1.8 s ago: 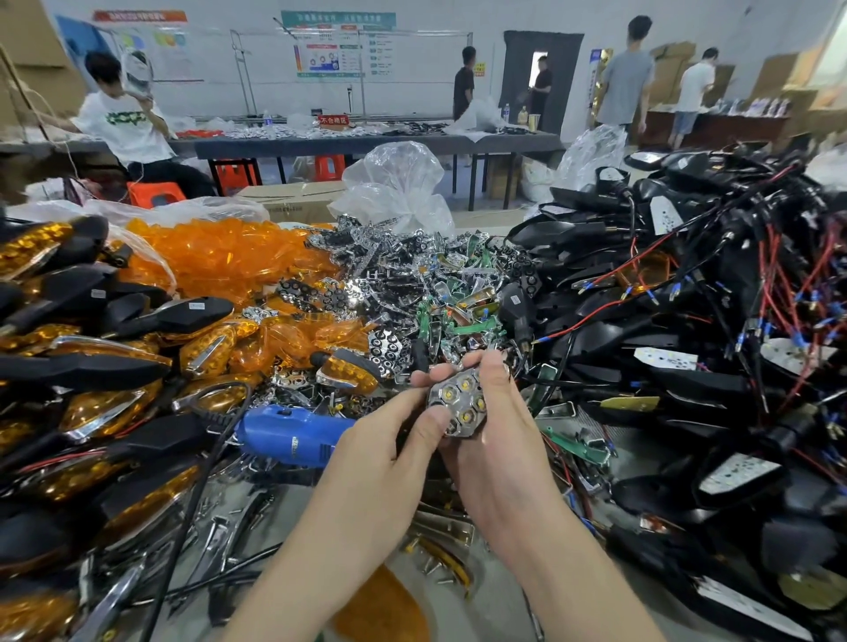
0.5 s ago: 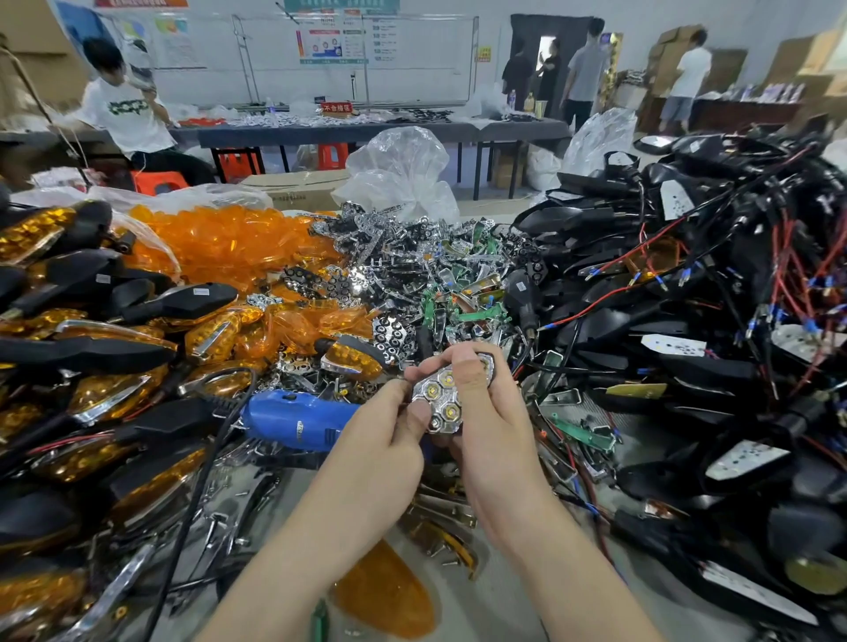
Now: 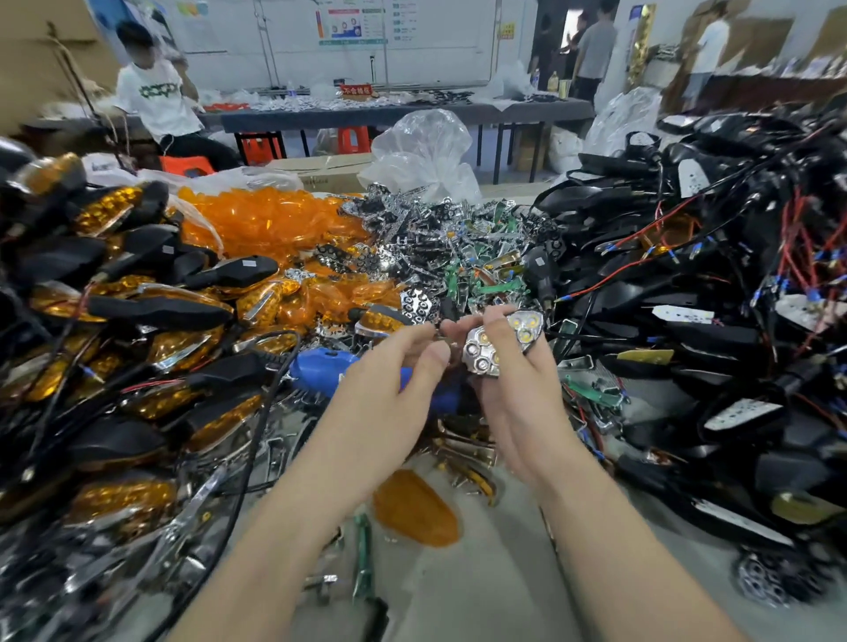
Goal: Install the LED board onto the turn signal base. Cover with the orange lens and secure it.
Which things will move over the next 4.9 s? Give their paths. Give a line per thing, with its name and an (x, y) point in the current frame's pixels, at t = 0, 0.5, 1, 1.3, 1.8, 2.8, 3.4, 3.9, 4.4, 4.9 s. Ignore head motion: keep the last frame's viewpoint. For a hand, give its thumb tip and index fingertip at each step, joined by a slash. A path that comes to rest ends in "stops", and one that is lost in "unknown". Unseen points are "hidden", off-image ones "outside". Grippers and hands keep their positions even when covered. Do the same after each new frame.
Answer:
black turn signal base with chrome LED reflector: (500, 344) (521, 371) (551, 373) (544, 365) (534, 363) (509, 359) (504, 360) (506, 363) (496, 363) (497, 364)
orange lens: (416, 507) (416, 507) (443, 488) (421, 459) (404, 355) (444, 369) (442, 366) (464, 364) (476, 362) (476, 359)
left hand: (443, 339)/(453, 320) (446, 578)/(432, 508) (450, 509)/(455, 468) (439, 475)/(443, 413) (434, 347)/(421, 307) (463, 385)/(447, 340) (473, 389)/(453, 324) (491, 390)/(486, 325) (498, 397)/(494, 333) (470, 397)/(485, 351)
right hand: (487, 310)/(471, 317) (518, 326)/(529, 326) (531, 366)/(554, 341) (520, 351)/(539, 332) (497, 371)/(530, 324) (511, 342)/(503, 320) (498, 351)/(490, 325) (497, 341)/(479, 325) (490, 331)/(468, 327) (455, 350)/(458, 333)

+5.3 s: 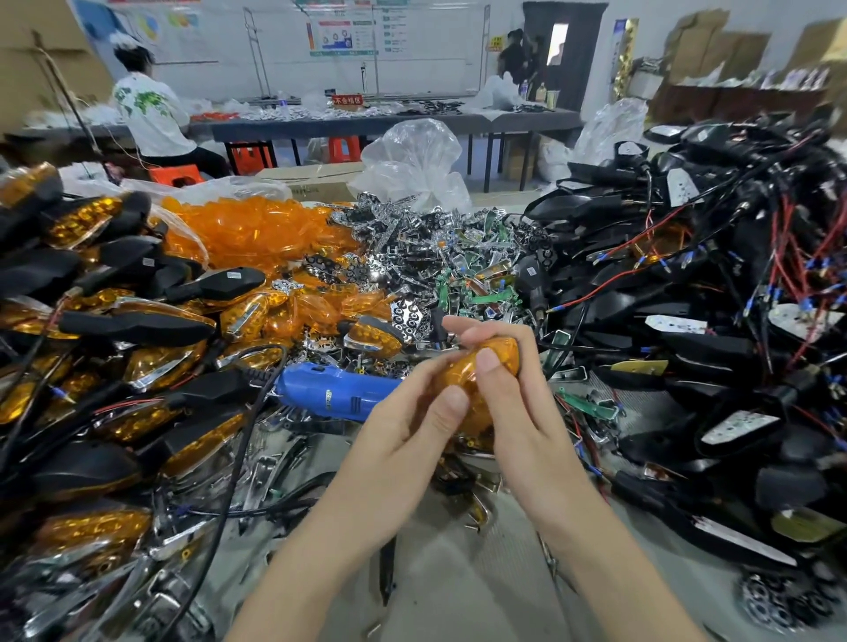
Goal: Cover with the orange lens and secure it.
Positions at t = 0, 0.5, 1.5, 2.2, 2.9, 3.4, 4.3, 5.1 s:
black turn signal base with chrome LED reflector: (480, 390) (455, 369) (525, 423) (529, 432) (516, 409) (507, 422) (521, 396) (522, 395)
orange lens: (478, 384) (456, 377) (525, 403) (524, 424) (514, 404) (504, 419) (520, 391) (524, 390)
left hand: (466, 392)/(481, 352) (455, 392)/(447, 348) (501, 404)/(524, 392) (554, 449)/(514, 435) (529, 434)/(507, 381) (506, 417)/(512, 388) (476, 408)/(491, 406) (520, 469)/(523, 453)
right hand: (478, 352)/(453, 341) (482, 362)/(451, 344) (555, 346)/(516, 400) (552, 354)/(555, 408) (562, 316)/(535, 369) (547, 330)/(522, 388) (525, 324)/(504, 360) (533, 328)/(517, 359)

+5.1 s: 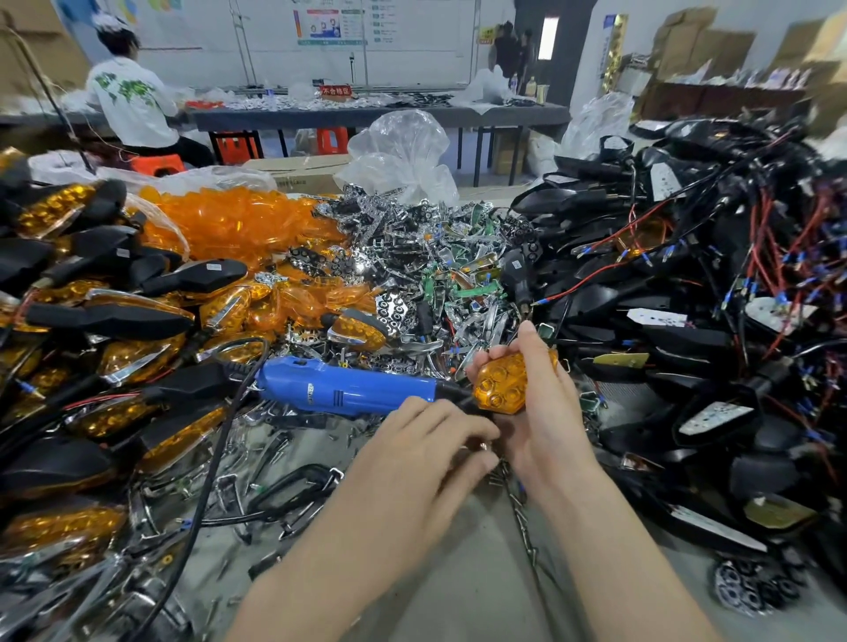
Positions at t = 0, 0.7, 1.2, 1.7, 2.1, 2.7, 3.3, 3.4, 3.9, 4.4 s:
black turn signal base with chrome LED reflector: (504, 387) (502, 389) (494, 391) (492, 391) (482, 391) (480, 391) (481, 390) (480, 390) (473, 389) (475, 396)
orange lens: (507, 381) (505, 384) (498, 386) (498, 383) (485, 387) (476, 384) (478, 385) (478, 383) (473, 383) (476, 389)
chrome trim strip: (479, 449) (439, 423) (420, 402) (417, 361) (425, 369) (451, 366) (460, 371) (460, 377) (448, 382) (462, 381)
left hand: (500, 459)/(504, 443) (435, 387)/(426, 389) (402, 371)/(391, 378) (398, 367)/(402, 363) (409, 377)/(417, 372) (445, 374)/(458, 351) (452, 392)/(473, 360) (453, 397)/(468, 363) (448, 392)/(463, 361) (441, 395)/(458, 381)
right hand: (516, 320)/(500, 351) (515, 322)/(501, 349) (509, 325)/(494, 352) (521, 324)/(503, 352) (491, 335)/(480, 355) (504, 325)/(469, 348) (506, 326)/(469, 352) (505, 326)/(471, 352) (456, 349)/(469, 352) (471, 349)/(466, 344)

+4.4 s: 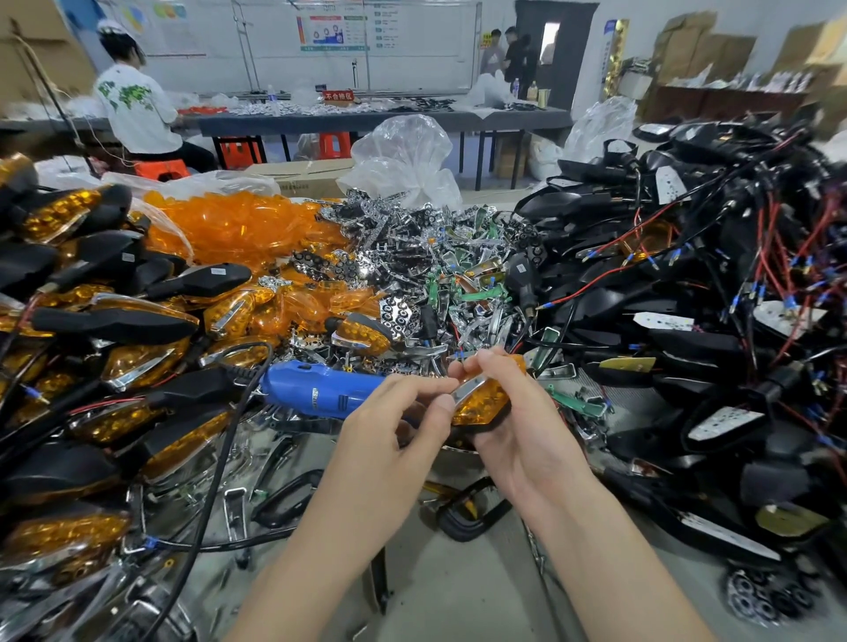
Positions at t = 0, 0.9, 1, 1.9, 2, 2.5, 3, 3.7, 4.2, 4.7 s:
black turn signal base with chrome LED reflector: (482, 402) (489, 401) (490, 401) (465, 414) (469, 411) (479, 403) (482, 405) (479, 396) (516, 394) (514, 381)
orange lens: (483, 396) (489, 394) (490, 394) (461, 388) (465, 386) (479, 379) (483, 392) (474, 375) (512, 362) hidden
chrome trim strip: (468, 388) (478, 399) (478, 401) (445, 386) (449, 384) (464, 379) (471, 384) (459, 374) hidden hidden
left hand: (448, 402)/(465, 388) (457, 410)/(467, 369) (461, 410)/(473, 369) (415, 374)/(448, 389) (421, 377)/(447, 395) (488, 435)/(461, 375) (493, 452)/(465, 391) (476, 426)/(471, 367) (384, 402)/(377, 439) (418, 458)/(405, 418)
right hand: (477, 355)/(472, 350) (466, 380)/(484, 359) (468, 384)/(488, 362) (453, 364)/(451, 360) (452, 352)/(453, 371) (485, 336)/(467, 356) (522, 330)/(488, 360) (472, 344)/(449, 339) (551, 318)/(516, 348) (521, 329)/(496, 336)

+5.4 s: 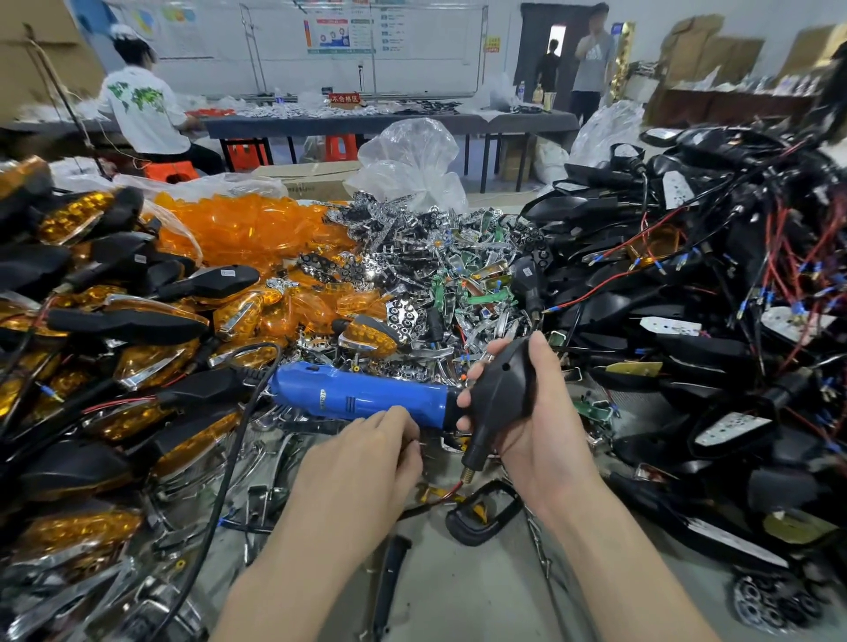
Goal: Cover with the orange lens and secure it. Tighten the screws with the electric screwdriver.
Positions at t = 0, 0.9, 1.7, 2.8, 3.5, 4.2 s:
black turn signal base with chrome LED reflector: (502, 390) (462, 418) (485, 408) (496, 396) (463, 406) (454, 407)
small screw: hidden (452, 388) (491, 378) hidden hidden hidden
blue electric screwdriver: (369, 397) (369, 397) (369, 397) (267, 298) (221, 335) (200, 319)
left hand: (423, 434)/(417, 432) (446, 391)/(453, 386) (378, 415)/(374, 370) (319, 297)/(311, 276) (248, 305)/(250, 285) (256, 296)/(252, 278)
right hand: (528, 332)/(481, 350) (474, 355)/(446, 382) (499, 344)/(471, 370) (505, 337)/(491, 362) (486, 349)/(456, 368) (476, 350)/(450, 368)

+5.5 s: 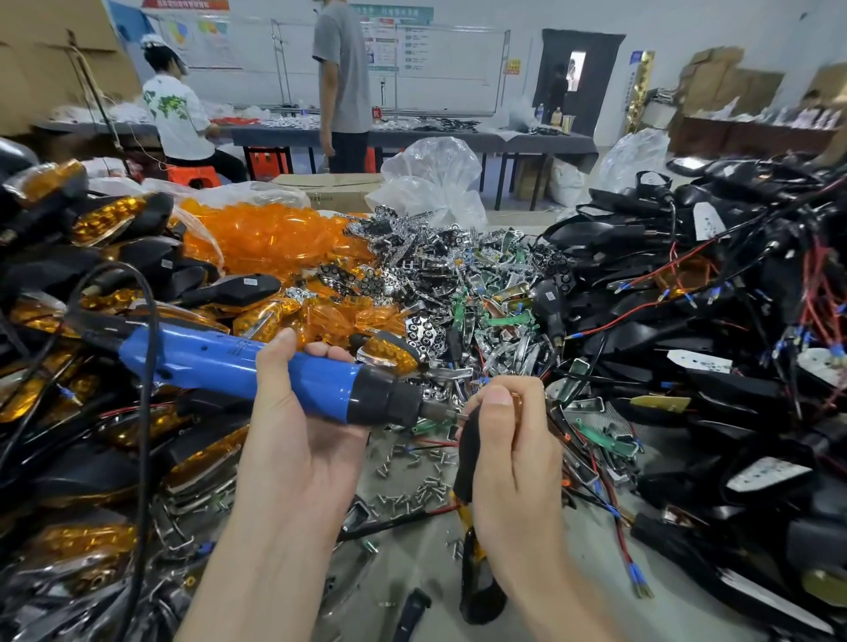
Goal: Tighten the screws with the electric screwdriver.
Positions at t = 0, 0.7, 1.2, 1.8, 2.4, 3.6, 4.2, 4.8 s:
black turn signal base with chrome LED reflector: (472, 441) (470, 444) (469, 445) (470, 444) (484, 432) (591, 421) (656, 403) (449, 293)
orange lens: (512, 410) (512, 410) (511, 413) (506, 422) (498, 423) hidden (680, 411) (462, 289)
chrome trim strip: hidden hidden hidden hidden hidden hidden (674, 436) (453, 309)
blue electric screwdriver: (267, 375) (267, 379) (256, 376) (265, 391) (275, 393) (299, 432) outside outside
left hand: (304, 328)/(297, 338) (303, 333)/(298, 342) (291, 329)/(287, 335) (289, 340)/(291, 356) (279, 340)/(286, 354) (395, 418)/(411, 403) (523, 428)/(515, 451) (368, 341)/(374, 307)
right hand: (493, 390)/(469, 408) (488, 390)/(466, 406) (486, 393)/(466, 409) (490, 398)/(468, 409) (475, 396)/(460, 399) (654, 379)/(610, 380) (745, 371)/(662, 355) (534, 214)/(487, 221)

